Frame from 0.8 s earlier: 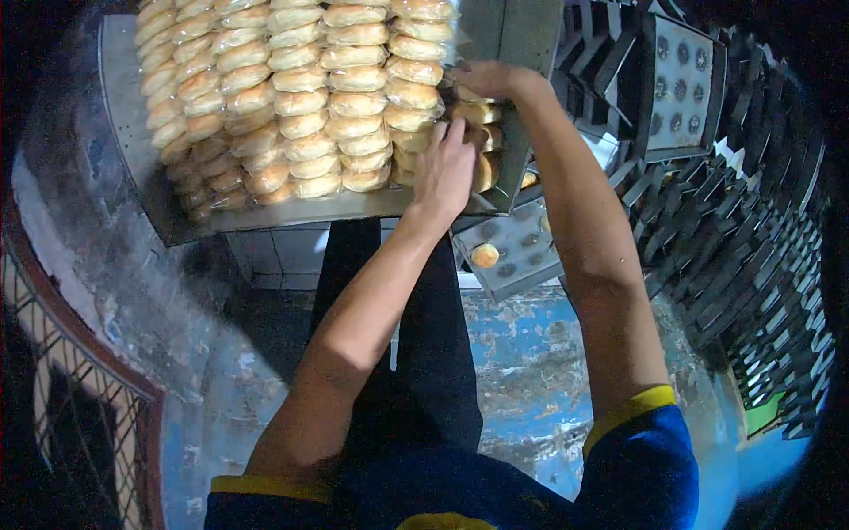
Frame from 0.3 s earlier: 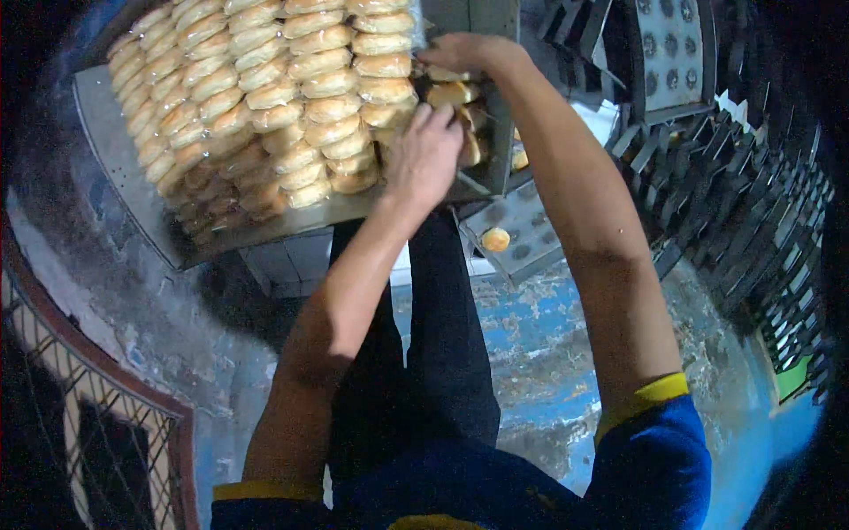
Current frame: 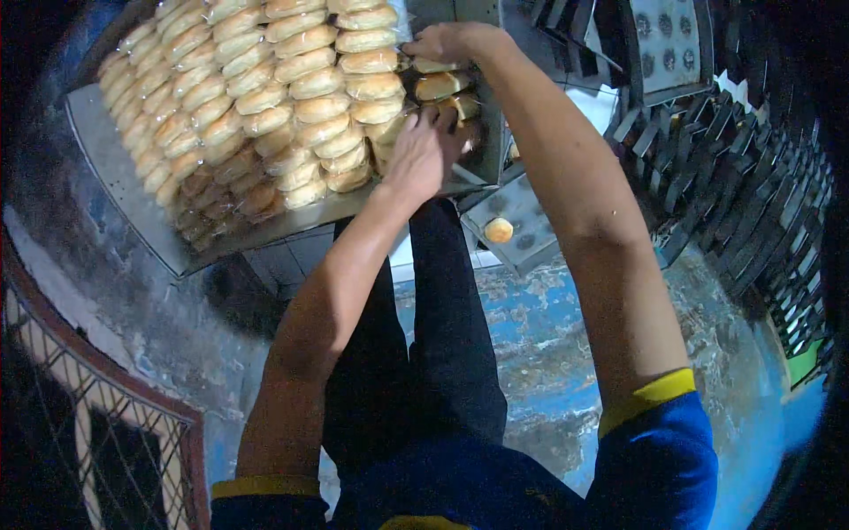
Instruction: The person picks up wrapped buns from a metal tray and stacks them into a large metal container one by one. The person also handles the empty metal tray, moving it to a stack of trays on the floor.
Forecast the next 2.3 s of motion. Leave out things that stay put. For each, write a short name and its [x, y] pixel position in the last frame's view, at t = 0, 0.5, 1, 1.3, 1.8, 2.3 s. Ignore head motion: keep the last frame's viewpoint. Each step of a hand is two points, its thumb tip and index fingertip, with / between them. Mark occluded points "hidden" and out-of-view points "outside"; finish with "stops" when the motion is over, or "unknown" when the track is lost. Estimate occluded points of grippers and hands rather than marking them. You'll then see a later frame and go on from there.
row of wrapped buns: [448, 99] [435, 96] [444, 96] [437, 112] [429, 111] [443, 109]
left hand: [451, 147]/[451, 124] [456, 158]/[465, 143] [449, 156]/[466, 135] [408, 163]/[408, 153] [417, 142]/[417, 120] [426, 125]/[428, 118]
right hand: [406, 50]/[415, 48] [387, 48]/[410, 52] [405, 43]/[406, 40] [395, 58]/[402, 63] [405, 67]/[397, 66] [418, 58]/[417, 56]

